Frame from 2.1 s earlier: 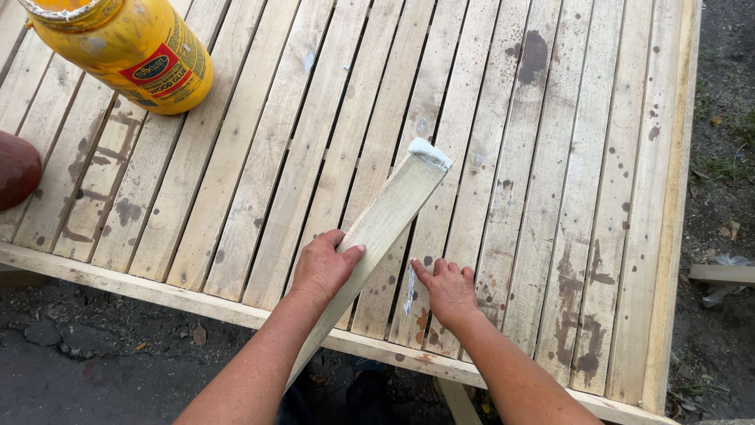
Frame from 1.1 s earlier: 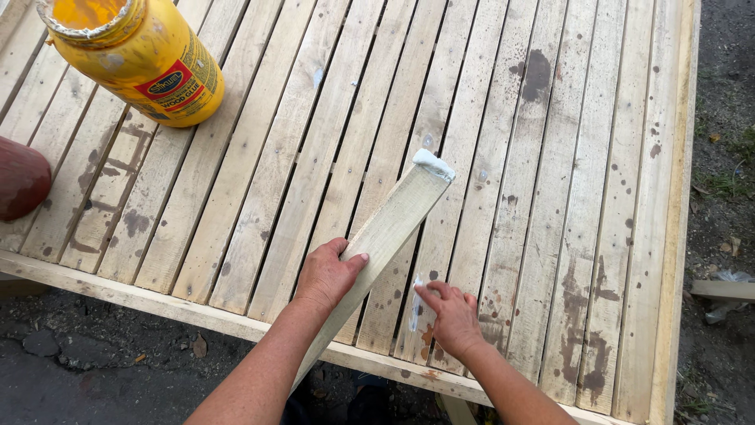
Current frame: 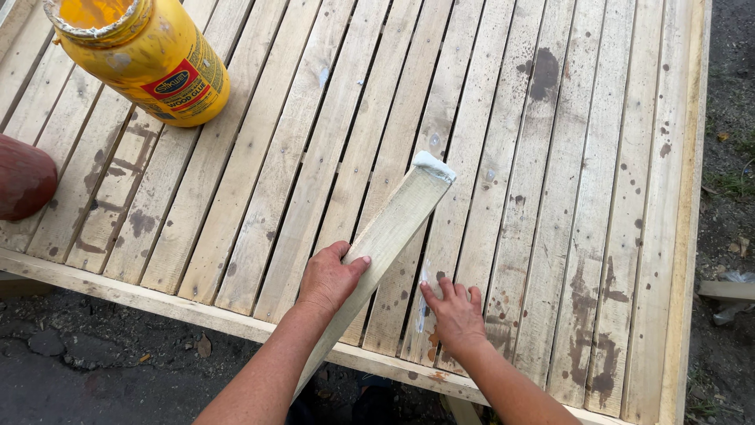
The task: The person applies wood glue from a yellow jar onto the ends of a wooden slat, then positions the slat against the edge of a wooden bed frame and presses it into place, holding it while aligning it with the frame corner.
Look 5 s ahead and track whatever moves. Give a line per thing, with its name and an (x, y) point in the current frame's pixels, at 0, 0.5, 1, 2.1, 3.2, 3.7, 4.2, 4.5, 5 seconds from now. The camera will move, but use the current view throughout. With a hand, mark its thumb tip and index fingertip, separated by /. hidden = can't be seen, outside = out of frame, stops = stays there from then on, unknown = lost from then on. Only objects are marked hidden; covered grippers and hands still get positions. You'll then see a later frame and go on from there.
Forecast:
wooden slat with glue-coated ends: (340, 301) (346, 304) (342, 310) (295, 329) (284, 334) (291, 328) (295, 327) stops
left hand: (367, 259)/(354, 253) (377, 265)/(364, 258) (373, 269)/(357, 260) (355, 290)/(344, 281) (348, 290)/(338, 279) (350, 284)/(339, 271) (353, 283)/(343, 275) stops
right hand: (449, 316)/(423, 282) (455, 292)/(429, 258) (446, 330)/(418, 295) (471, 273)/(445, 239) (444, 356)/(424, 331) (450, 349)/(416, 325) (456, 361)/(418, 348) (450, 363)/(415, 357) (449, 356)/(414, 354)

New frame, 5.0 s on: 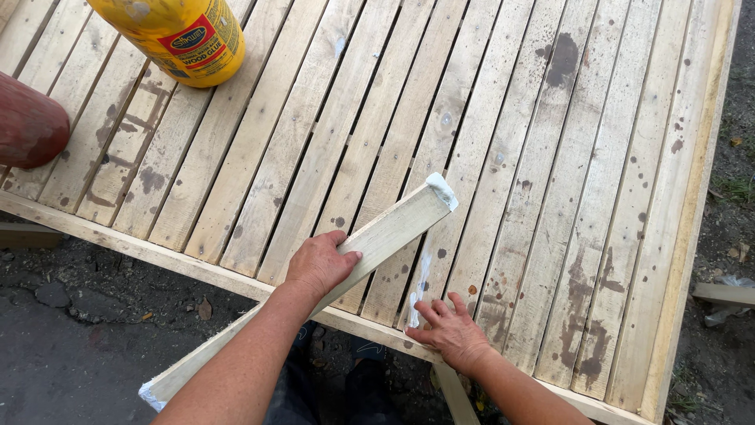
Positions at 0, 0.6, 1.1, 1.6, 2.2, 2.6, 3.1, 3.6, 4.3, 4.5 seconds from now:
wooden slat with glue-coated ends: (300, 293) (305, 289) (304, 289) (304, 288) (306, 288) (304, 289) (309, 285) (314, 283) stops
left hand: (359, 256)/(348, 243) (363, 253)/(351, 241) (361, 253)/(351, 243) (361, 253)/(351, 243) (363, 253)/(353, 245) (362, 253)/(351, 245) (368, 252)/(356, 240) (370, 250)/(360, 240) stops
right hand: (443, 334)/(409, 330) (450, 334)/(413, 330) (444, 338)/(416, 336) (433, 330)/(400, 321) (434, 334)/(405, 326) (451, 324)/(412, 311) (450, 315)/(415, 292) (441, 308)/(422, 274) (450, 296)/(423, 263) (441, 314)/(418, 280)

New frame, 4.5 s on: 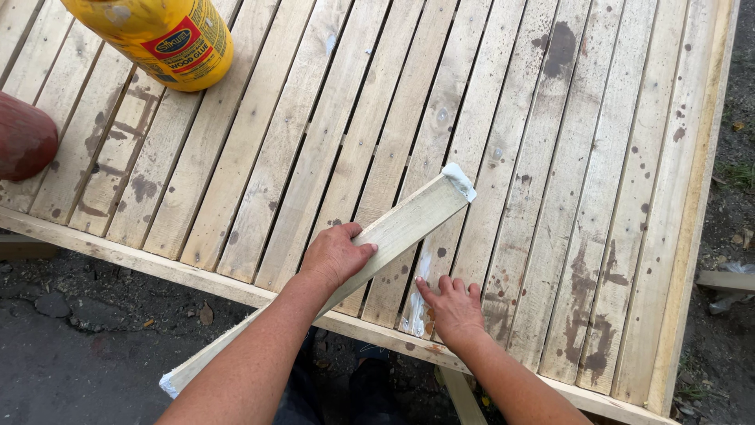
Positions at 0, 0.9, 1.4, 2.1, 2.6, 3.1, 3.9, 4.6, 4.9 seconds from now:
wooden slat with glue-coated ends: (319, 283) (315, 284) (325, 280) (328, 284) (317, 287) (321, 282) (330, 278) (357, 266) (362, 262)
left hand: (374, 250)/(362, 238) (373, 249)/(360, 239) (382, 247)/(370, 235) (385, 252)/(375, 242) (375, 255)/(362, 239) (380, 251)/(369, 240) (392, 250)/(382, 242) (427, 253)/(416, 239) (436, 260)/(427, 241)
right hand: (443, 313)/(419, 278) (457, 301)/(416, 276) (453, 303)/(418, 275) (439, 334)/(407, 331) (443, 337)/(422, 336) (444, 336)/(424, 335) (442, 332)/(417, 329) (527, 351)/(512, 329) (559, 357)/(558, 335)

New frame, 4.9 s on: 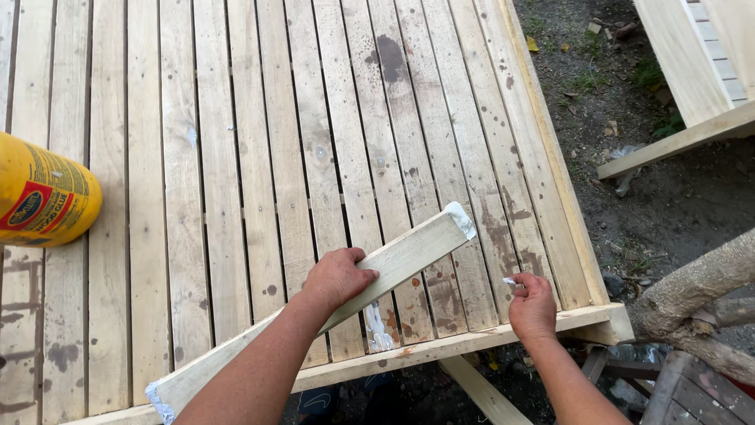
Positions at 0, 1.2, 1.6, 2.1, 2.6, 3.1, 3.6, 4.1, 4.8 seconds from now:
wooden slat with glue-coated ends: (314, 311) (335, 298) (354, 303) (387, 294) (418, 285) (427, 264) (447, 266) (457, 269) (462, 273)
left hand: (375, 275)/(363, 261) (402, 293)/(398, 275) (413, 302)/(407, 284) (446, 294)/(437, 280) (463, 282)/(451, 271) (470, 267)/(460, 254) (483, 270)/(474, 259) (491, 275)/(483, 262) (494, 279)/(485, 263)
right hand: (520, 298)/(511, 281) (545, 342)/(536, 298) (531, 347)/(522, 304) (553, 347)/(546, 308) (556, 363)/(564, 339) (556, 352)/(564, 327) (549, 353)/(559, 325) (549, 349)/(554, 319) (551, 353)/(556, 332)

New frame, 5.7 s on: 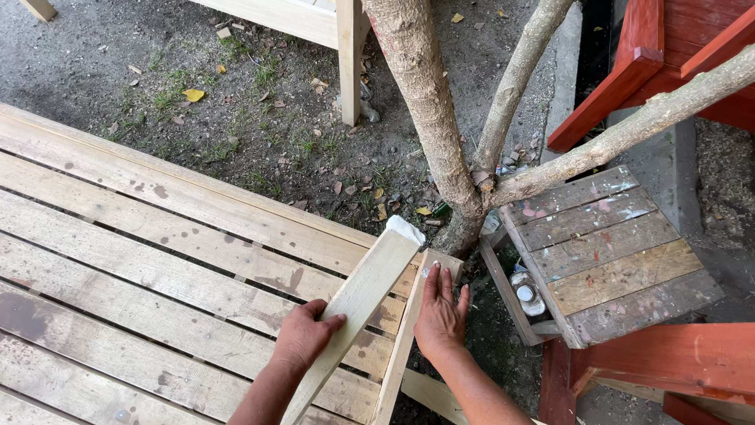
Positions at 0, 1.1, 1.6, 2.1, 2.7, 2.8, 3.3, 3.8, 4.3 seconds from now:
wooden slat with glue-coated ends: (322, 345) (324, 337) (344, 328) stops
left hand: (342, 317)/(330, 311) (344, 313)/(335, 310) (363, 300)/(353, 299) (364, 295)/(353, 293) (365, 292)/(352, 287) (364, 293)/(350, 286) (362, 293)/(349, 288) (365, 292)/(348, 284) (363, 296)/(350, 290)
right hand: (430, 309)/(439, 262) (462, 296)/(481, 247) (465, 295)/(452, 248) (466, 303)/(455, 258) (466, 291)/(451, 266) (472, 289)/(455, 267) (473, 298)/(447, 263) (467, 316)/(441, 269) (469, 310)/(453, 265)

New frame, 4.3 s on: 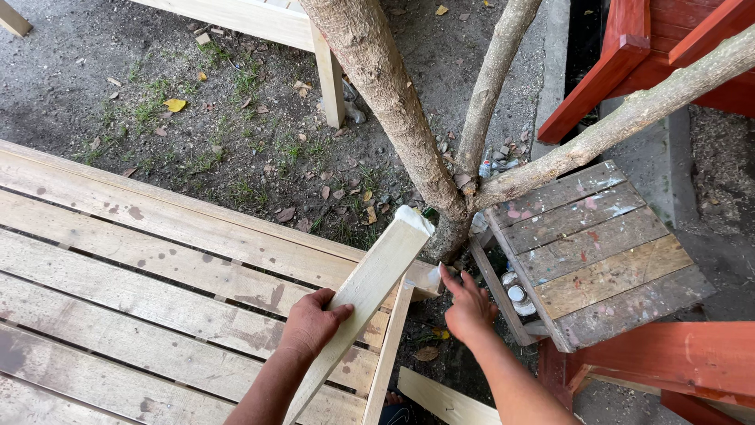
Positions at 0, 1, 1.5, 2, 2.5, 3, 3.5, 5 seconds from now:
wooden slat with glue-coated ends: (329, 335) (325, 333) (320, 338) (293, 356) (271, 393) outside outside (290, 406)
left hand: (350, 306)/(338, 300) (346, 304)/(333, 296) (341, 309)/(331, 304) (322, 320)/(313, 317) (313, 331)/(305, 323) (295, 361)/(287, 347) (309, 359)/(299, 350) (304, 337)/(299, 329)
right hand: (460, 313)/(443, 268) (450, 315)/(443, 267) (450, 306)/(425, 277) (449, 274)/(422, 273) (449, 274)/(428, 274) (424, 277)/(380, 264) (411, 258)/(371, 263) (452, 247)/(429, 268)

